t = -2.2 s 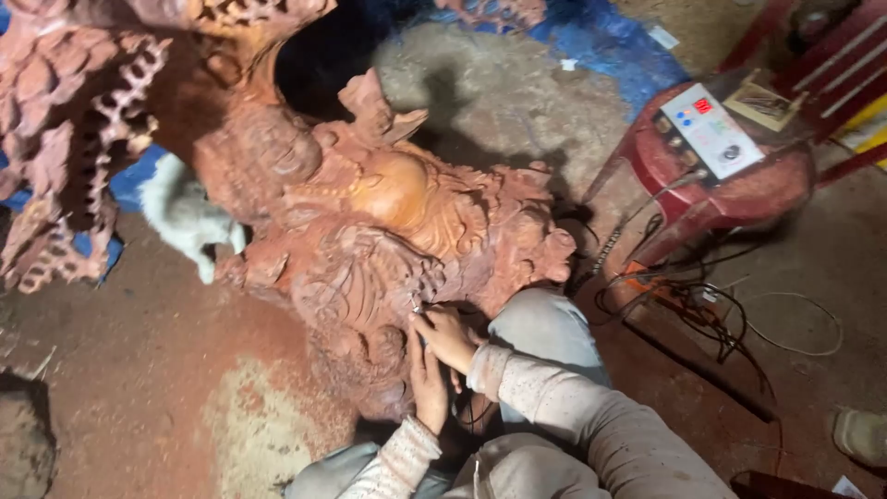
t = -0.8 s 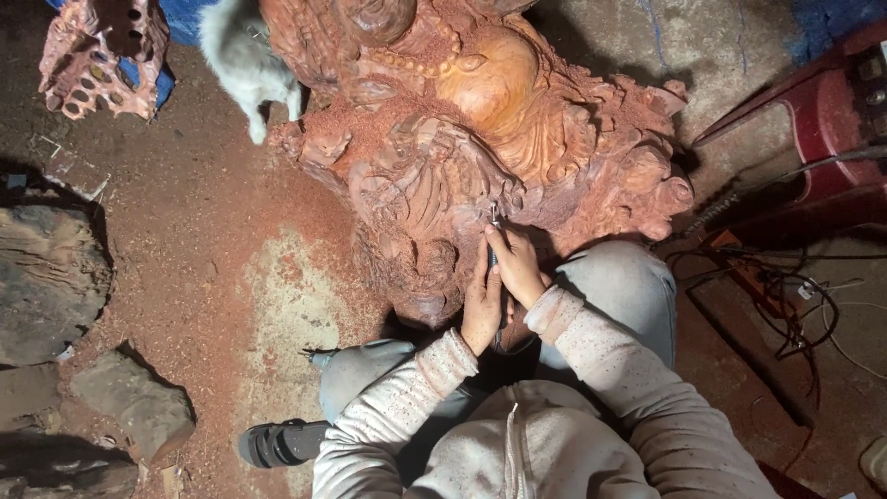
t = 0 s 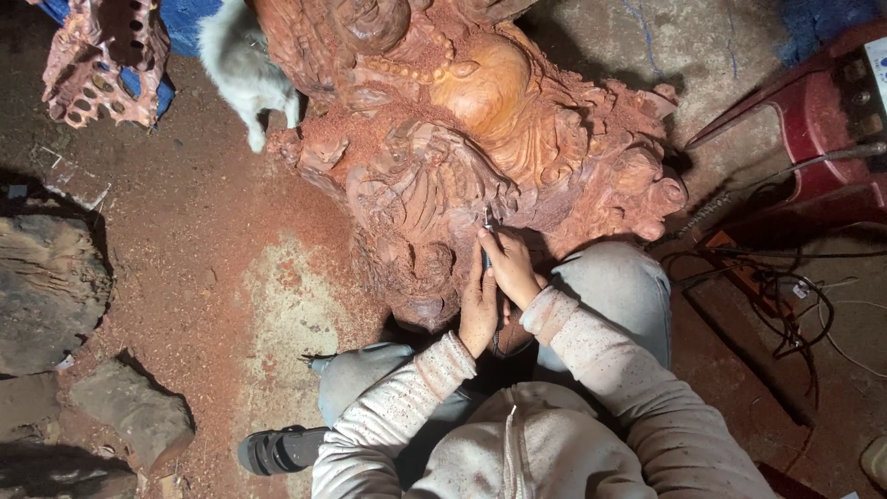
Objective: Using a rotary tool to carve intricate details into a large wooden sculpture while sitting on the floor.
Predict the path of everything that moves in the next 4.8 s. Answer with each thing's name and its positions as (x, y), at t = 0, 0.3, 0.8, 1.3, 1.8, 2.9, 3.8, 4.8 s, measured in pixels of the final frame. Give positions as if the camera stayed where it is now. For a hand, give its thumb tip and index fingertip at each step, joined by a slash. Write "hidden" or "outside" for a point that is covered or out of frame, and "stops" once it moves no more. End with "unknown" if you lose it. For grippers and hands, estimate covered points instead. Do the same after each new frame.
left hand: (489, 269)/(478, 243) (491, 269)/(483, 243) (490, 270)/(484, 245) (490, 268)/(482, 245) (492, 267)/(483, 241) (494, 269)/(487, 243) (494, 268)/(486, 240) (505, 267)/(501, 240)

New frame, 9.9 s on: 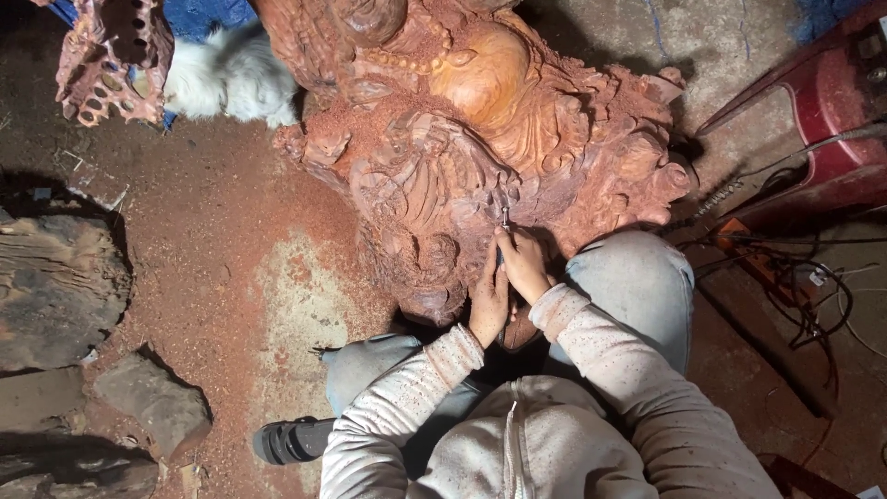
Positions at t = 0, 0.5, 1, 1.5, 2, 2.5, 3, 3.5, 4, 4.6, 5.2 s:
blue and silver rotary carving tool: (500, 255) (504, 253) (511, 253) (481, 252) (481, 251) (483, 250) (488, 251) (485, 258) (476, 249) (472, 250) (469, 259)
left hand: (502, 266)/(495, 241) (508, 262)/(502, 238) (514, 269)/(505, 235) (480, 258)/(470, 230) (480, 259)/(475, 235) (482, 258)/(477, 233) (485, 257)/(481, 240) (482, 263)/(477, 245) (473, 253)/(467, 231) (472, 255)/(464, 232) (470, 266)/(459, 245)
right hand: (494, 230)/(496, 251) (498, 230)/(501, 253) (509, 229)/(508, 249) (467, 227)/(481, 250) (470, 228)/(486, 251) (473, 228)/(489, 251) (478, 229)/(489, 253) (475, 236)/(487, 259) (464, 223)/(478, 247) (460, 226)/(474, 250) (457, 239)/(470, 258)

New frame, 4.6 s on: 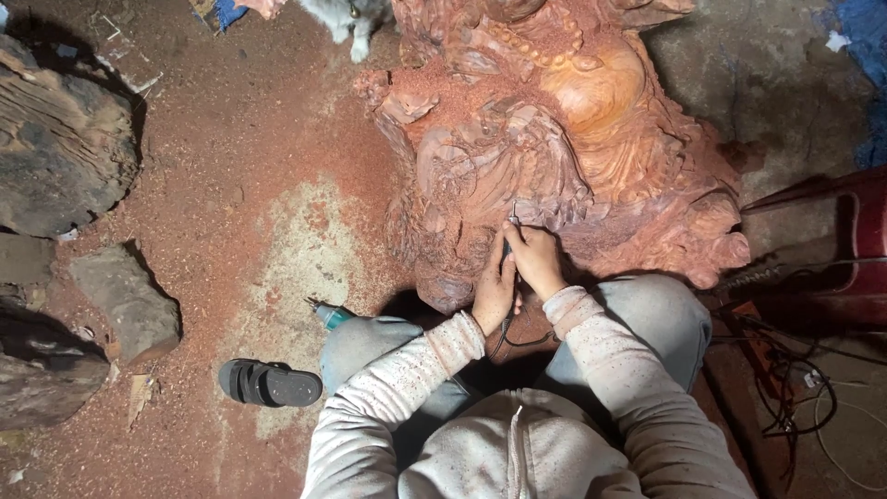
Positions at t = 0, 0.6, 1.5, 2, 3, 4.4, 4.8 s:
blue and silver rotary carving tool: (509, 251) (502, 259) (511, 229) (513, 209) (514, 211) (514, 202) (516, 201)
left hand: (511, 255)/(507, 231) (504, 266)/(495, 242) (509, 239)/(504, 215) (513, 220)/(510, 190) (517, 220)/(514, 196) (517, 210)/(514, 183) (517, 213)/(516, 186)
right hand: (505, 224)/(507, 251) (497, 235)/(501, 258) (507, 207)/(515, 233) (512, 191)/(513, 207) (518, 192)/(514, 212) (518, 184)/(509, 205) (523, 184)/(512, 205)

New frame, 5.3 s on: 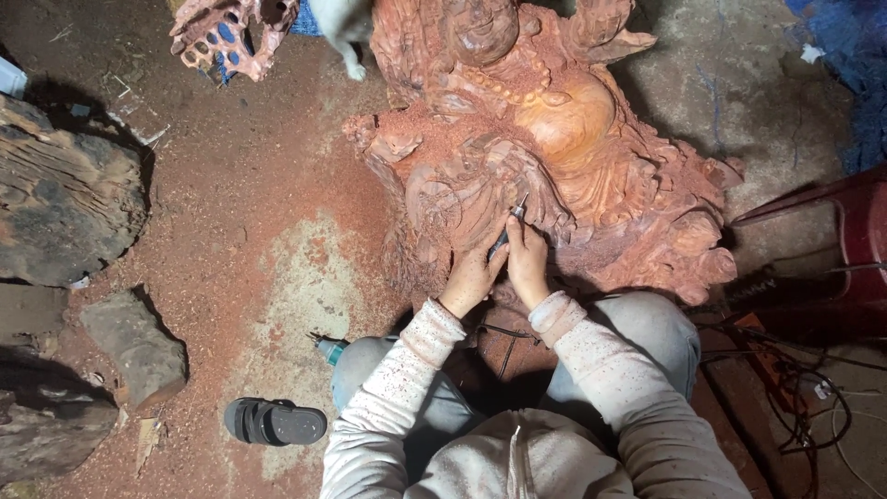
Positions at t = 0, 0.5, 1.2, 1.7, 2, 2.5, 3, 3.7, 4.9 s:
blue and silver rotary carving tool: (504, 236) (505, 241) (505, 241) (503, 245) (503, 244) (503, 245) (505, 245) (501, 252) (499, 259)
left hand: (508, 244)/(508, 222) (506, 252)/(506, 228) (511, 251)/(508, 215) (505, 257)/(502, 234) (506, 254)/(503, 231) (509, 250)/(503, 227) (509, 254)/(505, 224) (505, 260)/(501, 236) (504, 271)/(501, 243)
right hand: (510, 221)/(503, 241) (510, 225)/(503, 241) (509, 224)/(502, 239) (505, 227)/(500, 242) (507, 227)/(501, 244) (504, 227)/(498, 242) (509, 227)/(501, 241) (506, 232)/(499, 244) (505, 240)/(498, 257)

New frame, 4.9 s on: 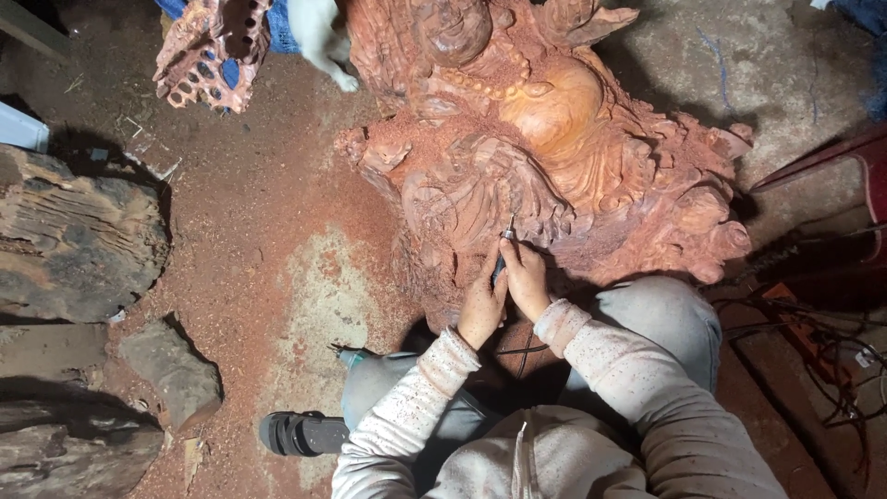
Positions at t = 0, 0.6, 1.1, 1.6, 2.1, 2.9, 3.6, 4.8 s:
left hand: (505, 274)/(500, 246) (504, 276)/(498, 250) (504, 271)/(496, 244) (503, 267)/(494, 241) (504, 267)/(494, 242) (502, 269)/(492, 246) (502, 270)/(490, 246) (506, 253)/(500, 230)

